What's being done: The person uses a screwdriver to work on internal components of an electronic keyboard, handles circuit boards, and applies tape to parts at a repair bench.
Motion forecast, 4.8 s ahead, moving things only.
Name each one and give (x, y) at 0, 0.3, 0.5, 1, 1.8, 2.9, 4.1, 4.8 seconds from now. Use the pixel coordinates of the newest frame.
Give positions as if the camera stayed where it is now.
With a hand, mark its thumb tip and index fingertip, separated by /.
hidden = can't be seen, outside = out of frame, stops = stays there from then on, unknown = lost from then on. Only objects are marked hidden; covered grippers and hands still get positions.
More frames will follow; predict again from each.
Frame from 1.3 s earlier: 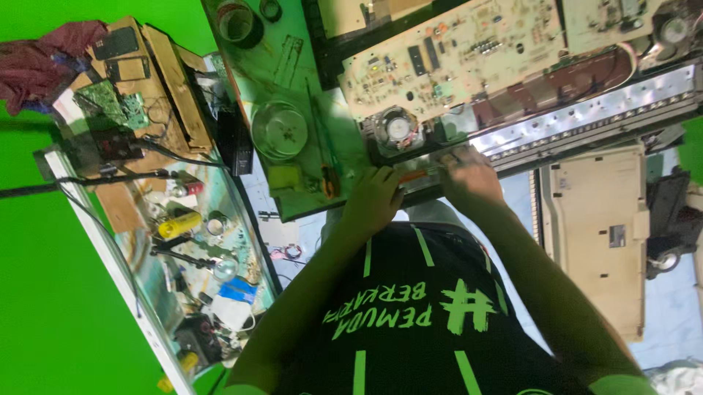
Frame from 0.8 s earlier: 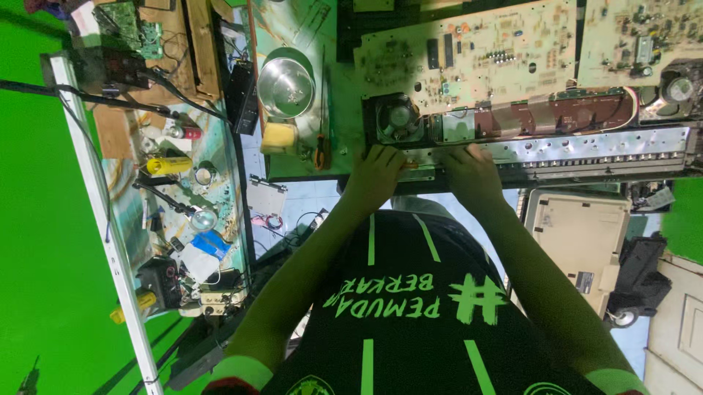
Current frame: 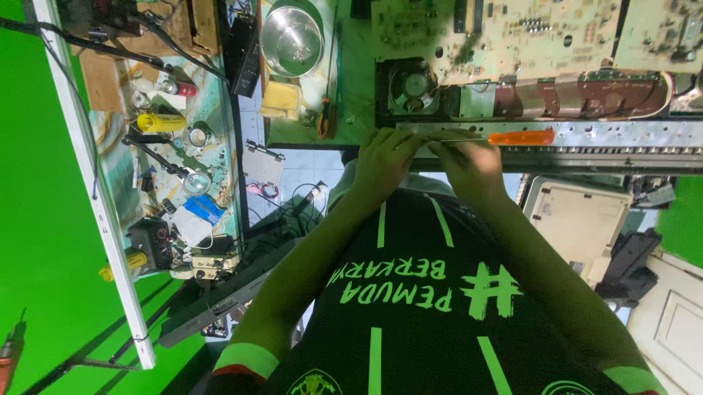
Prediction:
orange-handled screwdriver: (500, 138) (508, 144) (500, 135) (492, 150) (459, 140) (406, 131) hidden hidden
left hand: (414, 150)/(421, 136) (406, 139)/(391, 104) (392, 139)/(392, 104) (393, 135)/(394, 119) (395, 134)/(394, 124) (405, 143)/(421, 120) (411, 127)/(421, 123) (408, 123)/(413, 117)
right hand: (434, 149)/(435, 138) (423, 132)/(422, 133) (421, 129)/(425, 130) (416, 134)/(420, 133) (404, 131)/(409, 131) (404, 137)/(404, 135) (418, 132)/(404, 109) (414, 120)/(412, 102)

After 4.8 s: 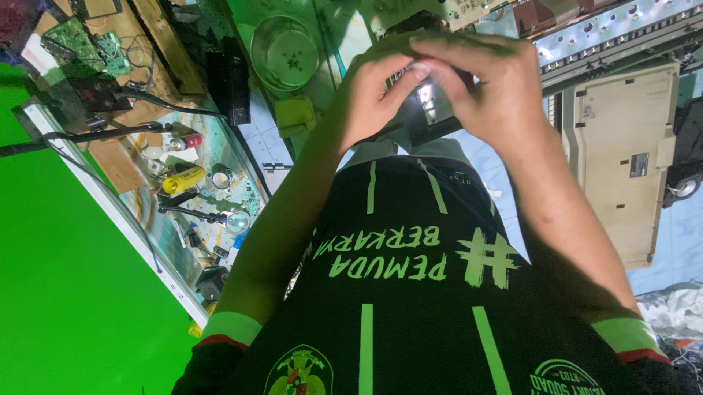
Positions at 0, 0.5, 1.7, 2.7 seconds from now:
left hand: (422, 74)/(424, 66) (414, 70)/(423, 56) (406, 82)/(410, 69) (372, 47)/(368, 33)
right hand: (433, 66)/(425, 47) (436, 65)/(411, 48) (406, 78)/(395, 61) (363, 45)/(346, 34)

